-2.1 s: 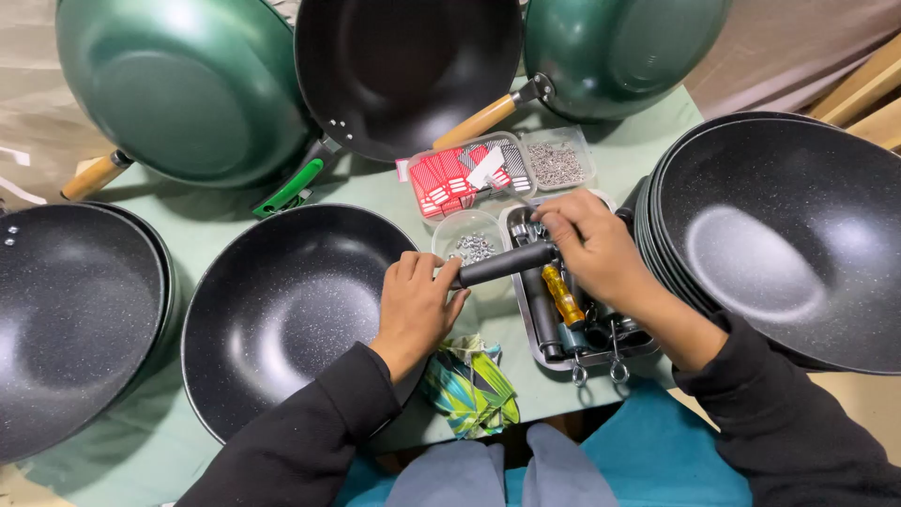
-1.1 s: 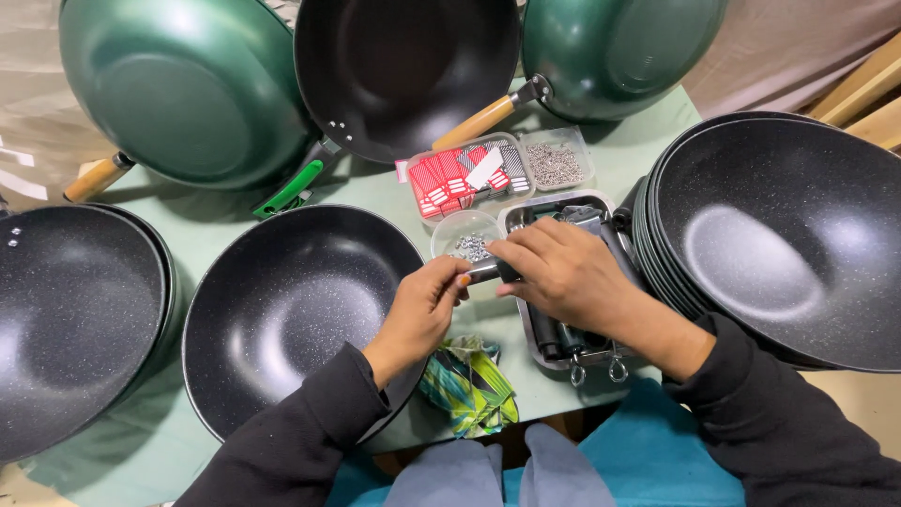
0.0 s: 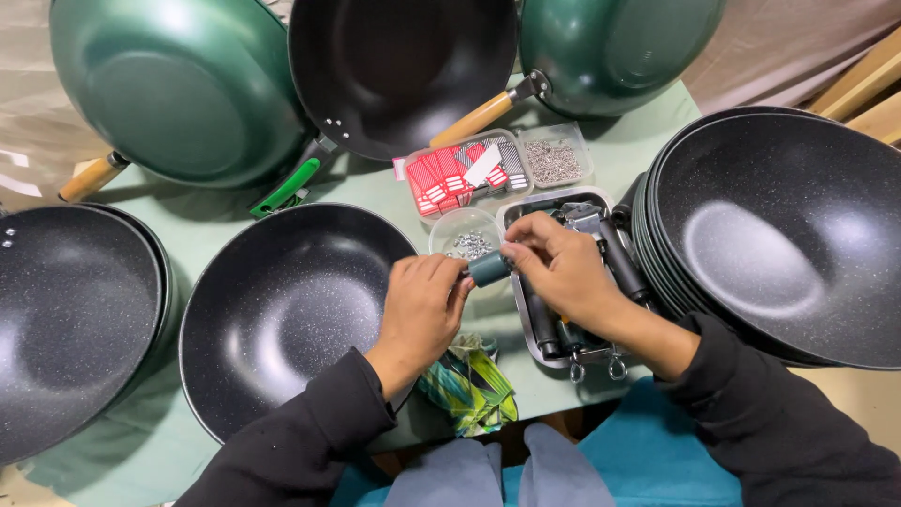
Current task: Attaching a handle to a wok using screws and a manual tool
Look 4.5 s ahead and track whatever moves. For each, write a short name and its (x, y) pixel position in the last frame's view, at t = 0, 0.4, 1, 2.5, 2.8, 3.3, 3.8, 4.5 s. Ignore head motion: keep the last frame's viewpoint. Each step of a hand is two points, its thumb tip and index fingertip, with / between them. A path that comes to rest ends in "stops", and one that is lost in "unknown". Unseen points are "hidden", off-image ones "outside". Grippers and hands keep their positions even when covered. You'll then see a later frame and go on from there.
green end cap with long eye bolt: (489, 269) (479, 263) (494, 273) (664, 241) (621, 237) (597, 240) (561, 240) (558, 241)
left hand: (474, 280)/(467, 269) (462, 270)/(457, 263) (469, 274)/(470, 267) (455, 293)/(448, 271) (456, 293)/(449, 268) stops
right hand: (508, 246)/(505, 238) (517, 248)/(503, 237) (497, 283)/(485, 250) (666, 257)/(652, 236) (628, 257)/(608, 231) (605, 259)/(583, 229) (566, 253)/(557, 224) (569, 253)/(552, 206)

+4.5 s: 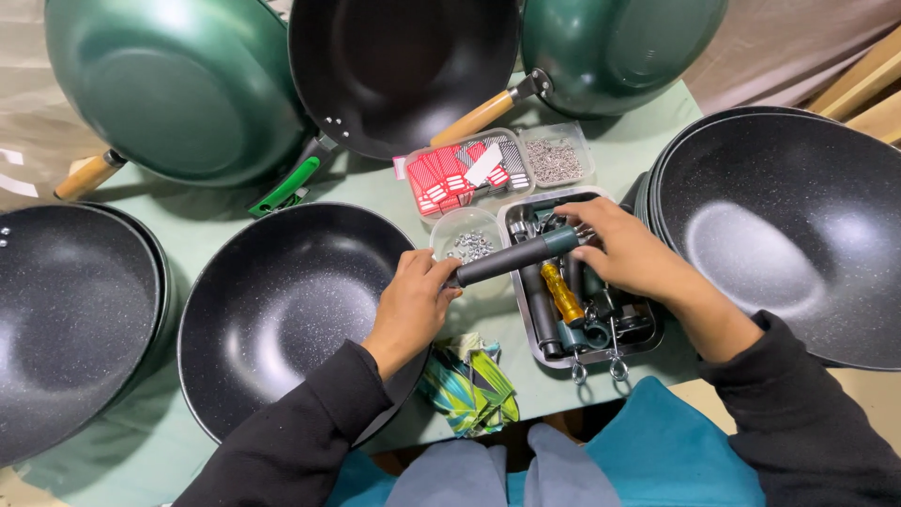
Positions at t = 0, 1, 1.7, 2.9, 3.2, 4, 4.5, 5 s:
right hand: (572, 253)/(555, 206) (602, 228)/(585, 220) (603, 225)/(586, 219) (601, 223)/(584, 218) (598, 223)/(582, 218) (588, 226)/(582, 215) (593, 225)/(583, 226) (587, 224)/(584, 217)

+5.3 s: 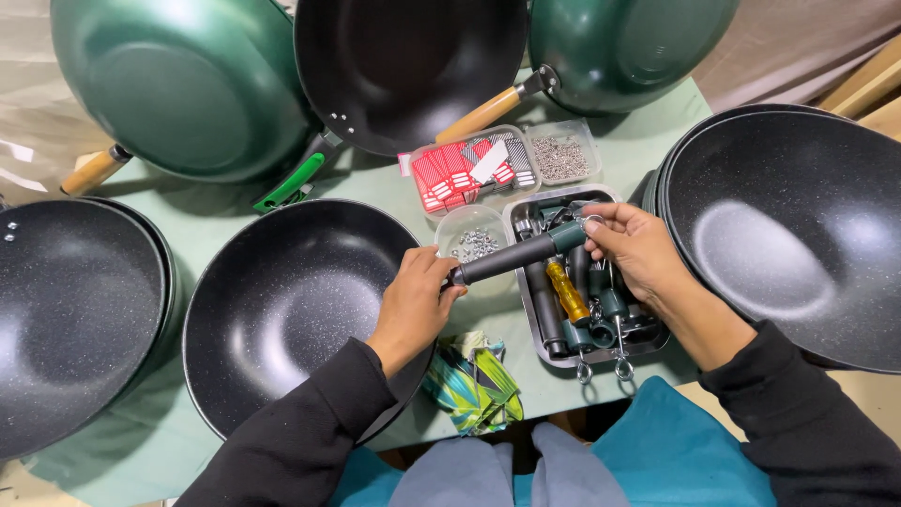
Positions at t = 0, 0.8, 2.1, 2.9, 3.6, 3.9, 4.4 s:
right hand: (585, 228)/(584, 210) (591, 223)/(582, 221) stops

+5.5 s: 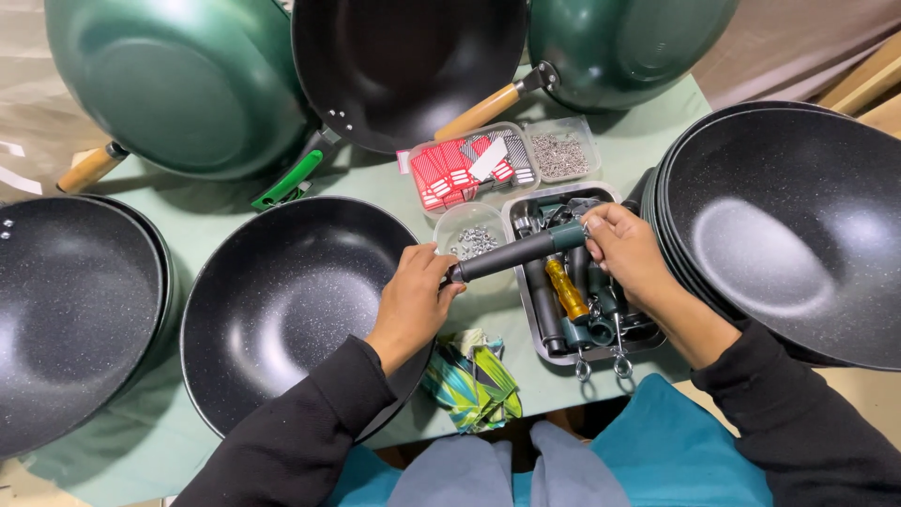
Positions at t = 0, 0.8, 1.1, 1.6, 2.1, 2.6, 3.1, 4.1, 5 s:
right hand: (593, 219)/(581, 221) (593, 223)/(577, 223) (594, 218)/(578, 218) (592, 218)/(579, 216) (590, 237)/(576, 209) (583, 244)/(579, 210) (578, 239)/(572, 220) (568, 247)/(569, 222) (566, 244)/(565, 216)

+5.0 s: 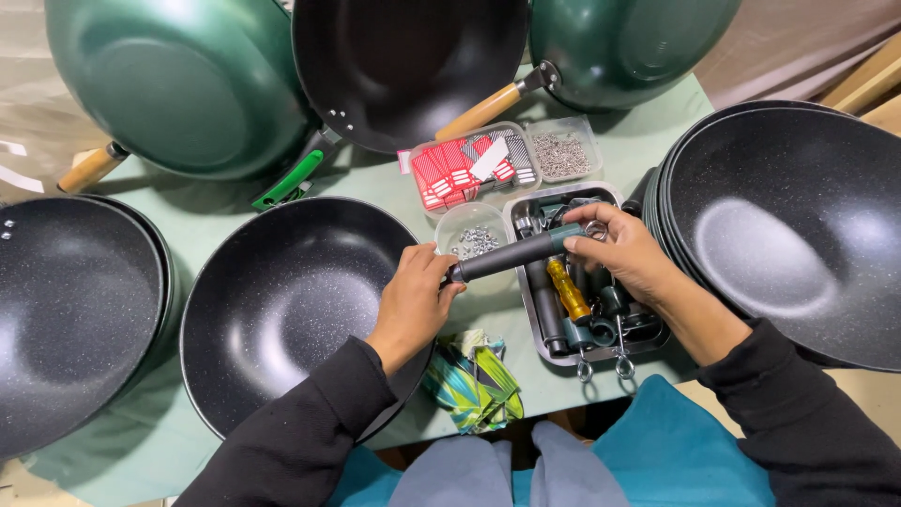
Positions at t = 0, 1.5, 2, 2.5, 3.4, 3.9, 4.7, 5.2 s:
right hand: (568, 244)/(567, 217) (571, 236)/(568, 219) (568, 246)/(566, 219) (573, 244)/(569, 221) (574, 234)/(572, 218) (580, 224)/(577, 217) (601, 229)/(582, 211) (598, 226)/(586, 203)

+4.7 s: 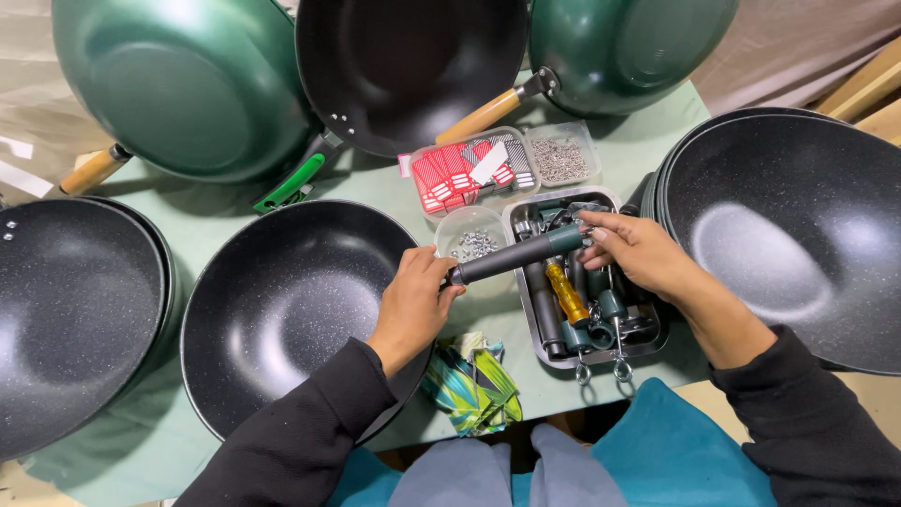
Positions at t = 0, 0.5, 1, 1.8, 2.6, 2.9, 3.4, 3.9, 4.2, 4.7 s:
right hand: (600, 232)/(580, 214) (597, 229)/(585, 206) (595, 240)/(576, 211) (592, 246)/(576, 219) (586, 226)/(581, 222) (592, 246)/(577, 218) (590, 224)/(577, 231) (588, 249)/(578, 220) (590, 236)/(575, 232) (592, 223)/(575, 223)

